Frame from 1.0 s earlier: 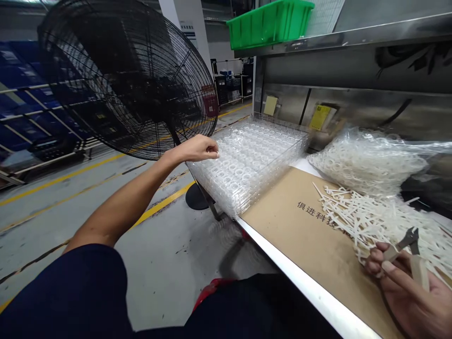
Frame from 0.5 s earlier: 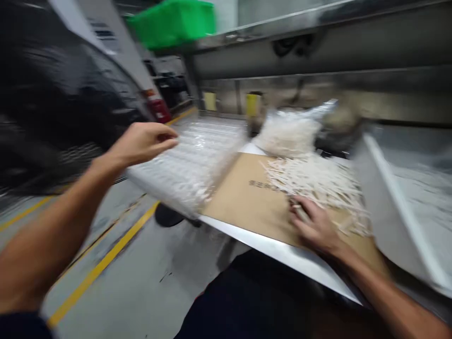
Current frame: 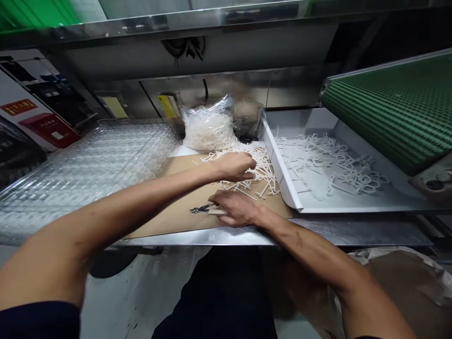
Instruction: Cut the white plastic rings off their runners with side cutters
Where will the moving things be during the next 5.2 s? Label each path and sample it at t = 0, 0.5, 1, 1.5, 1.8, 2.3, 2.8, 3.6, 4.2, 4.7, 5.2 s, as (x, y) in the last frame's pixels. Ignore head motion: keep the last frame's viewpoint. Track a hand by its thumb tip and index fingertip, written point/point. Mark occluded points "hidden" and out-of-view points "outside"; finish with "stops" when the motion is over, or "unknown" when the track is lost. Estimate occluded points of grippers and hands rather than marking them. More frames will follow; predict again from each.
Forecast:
side cutters with cream handles: (208, 209) (205, 213) (208, 213) (213, 204) (217, 201) (210, 199) (210, 191) (221, 191) (224, 177) (226, 182) (226, 185)
white plastic ring with runner: hidden (244, 158) (194, 191) (196, 199) (202, 195) (202, 190) (199, 185) (192, 176) (193, 174) (211, 172) (211, 174)
left hand: (252, 175)/(250, 173) (251, 158)/(250, 162) (191, 202)/(193, 201) (198, 211)/(198, 206) (201, 203)/(199, 202) (202, 195)/(198, 194) (186, 195)/(188, 199) (194, 179)/(196, 175) (203, 171)/(203, 162) (213, 178)/(211, 168) (213, 179)/(211, 169)
right hand: (221, 216)/(209, 204) (220, 217)/(210, 206) (223, 217)/(210, 209) (226, 209)/(213, 202) (225, 207)/(214, 199) (222, 204)/(215, 194) (223, 198)/(217, 187) (228, 198)/(220, 188) (223, 179)/(221, 180) (228, 185)/(224, 189) (228, 186)/(225, 194)

